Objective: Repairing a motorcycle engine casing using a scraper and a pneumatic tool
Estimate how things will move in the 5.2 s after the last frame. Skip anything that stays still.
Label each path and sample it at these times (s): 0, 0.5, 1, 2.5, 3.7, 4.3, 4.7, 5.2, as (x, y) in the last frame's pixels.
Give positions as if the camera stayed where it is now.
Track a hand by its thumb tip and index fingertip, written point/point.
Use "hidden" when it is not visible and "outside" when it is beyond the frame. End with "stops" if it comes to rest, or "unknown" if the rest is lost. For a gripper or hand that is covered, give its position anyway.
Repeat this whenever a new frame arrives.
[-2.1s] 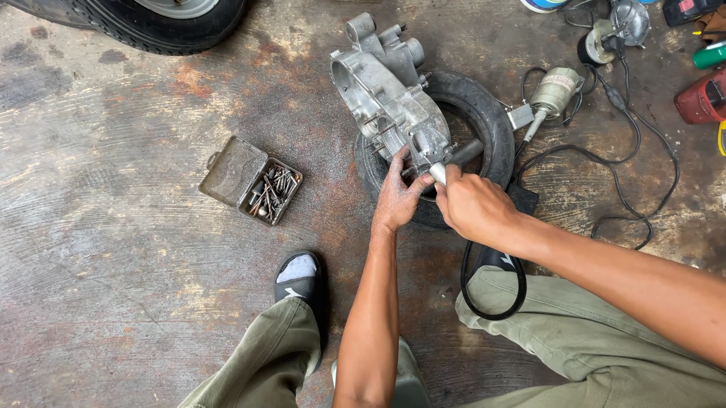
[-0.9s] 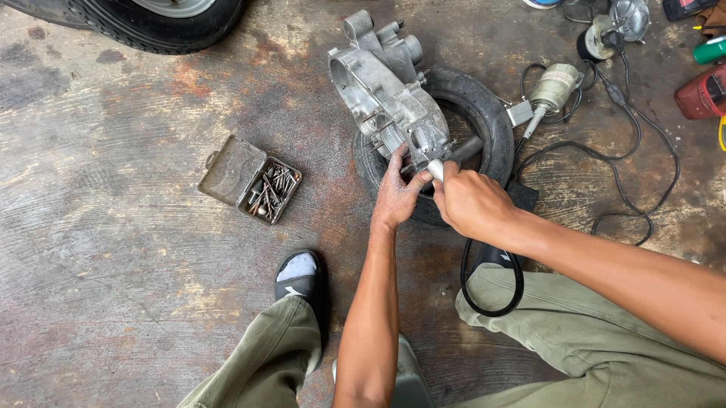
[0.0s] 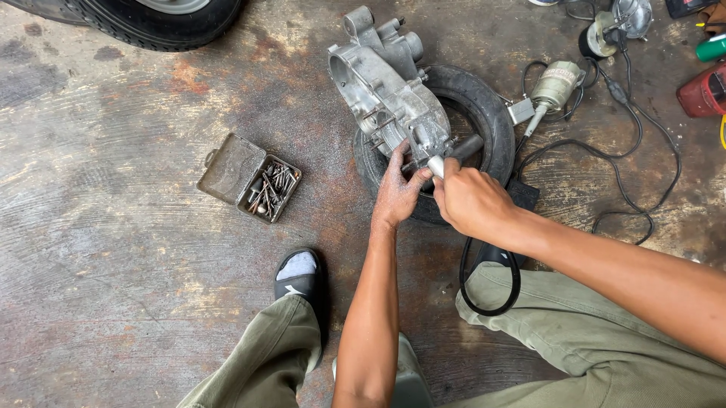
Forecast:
rotary grinder handpiece with flexible shaft: (437, 167) (436, 165) (435, 164) (441, 168) (472, 157) (464, 154) (467, 154) (462, 164)
left hand: (433, 171)/(413, 141) (432, 170)/(412, 142) (430, 168)/(414, 143) (435, 171)/(409, 140) (389, 154)/(399, 139) (394, 147)/(405, 135) (389, 145)/(400, 136) (386, 140)/(391, 131)
right hand: (443, 186)/(451, 177) (441, 186)/(450, 177) (440, 182)/(449, 176) (446, 187)/(452, 174) (473, 172)/(477, 158) (464, 165)/(466, 152) (461, 162)/(468, 152) (457, 172)/(464, 162)

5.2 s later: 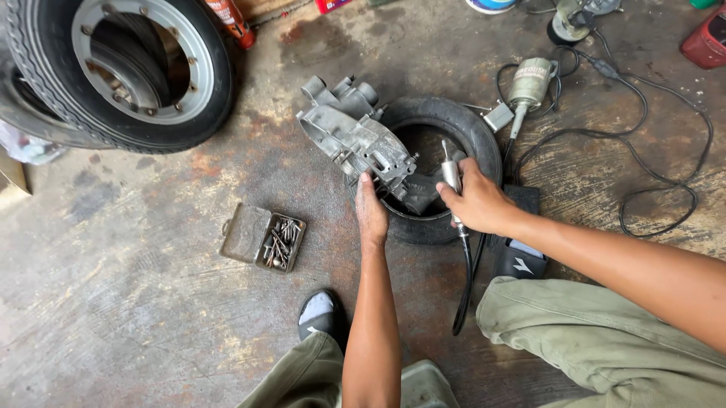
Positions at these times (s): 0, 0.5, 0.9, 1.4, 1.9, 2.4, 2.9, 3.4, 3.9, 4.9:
rotary grinder handpiece with flexible shaft: (451, 180) (461, 177) (476, 171) (445, 206) (435, 219) (432, 215) (427, 212) stops
square metal intake manifold: (498, 117) (498, 117) (498, 117) (498, 117) (498, 117) (498, 117) (484, 105) (498, 86) (489, 88) (440, 74)
left hand: (366, 176)/(377, 165) (367, 169)/(376, 159) (371, 152)/(376, 142) (364, 168)/(369, 162) (372, 198)/(376, 201) (396, 201)/(394, 202) (454, 148)/(448, 149) (461, 121)/(455, 127) (435, 101)/(424, 94) (368, 76)/(367, 86)
right hand: (443, 190)/(456, 177) (448, 188)/(462, 176) (460, 178)/(478, 170) (430, 201)/(440, 204) (423, 211)/(429, 226) (421, 214)/(430, 223) (470, 131)/(473, 110) (481, 126)/(487, 108) (467, 133)/(468, 107) (411, 143)/(452, 83)

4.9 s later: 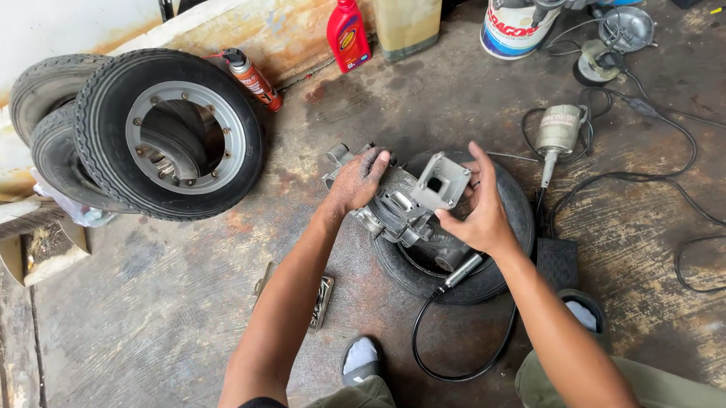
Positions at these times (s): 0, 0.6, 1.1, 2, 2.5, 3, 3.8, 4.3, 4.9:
aluminium engine casing: (383, 198) (381, 199) (389, 198) (377, 178) (374, 171) (375, 168) stops
square metal intake manifold: (441, 184) (429, 199) (435, 212) (423, 221) (420, 216) (425, 211) stops
left hand: (384, 153)/(387, 155) (386, 158)/(393, 159) (391, 177)/(398, 168) (384, 208)/(405, 181) (398, 239)/(411, 187) (401, 236)/(412, 186) (396, 237)/(409, 187) stops
right hand: (436, 214)/(475, 150) (434, 234)/(435, 177) (463, 225)/(426, 189) (450, 233)/(405, 208) (448, 232)/(405, 207) (416, 254)/(424, 191) (412, 245)/(424, 192) stops

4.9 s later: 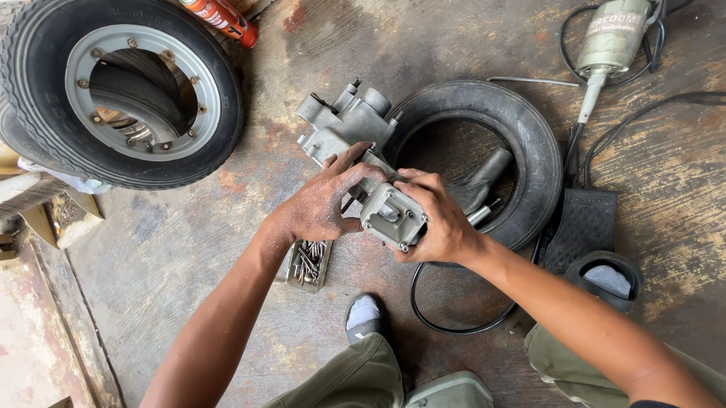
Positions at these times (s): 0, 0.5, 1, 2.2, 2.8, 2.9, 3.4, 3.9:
right hand: (385, 242)/(398, 183) (383, 252)/(397, 193) (383, 251)/(395, 195) (383, 233)/(399, 179) (385, 230)/(400, 179) (386, 229)/(401, 178) (386, 234)/(403, 176) (399, 252)/(403, 194)

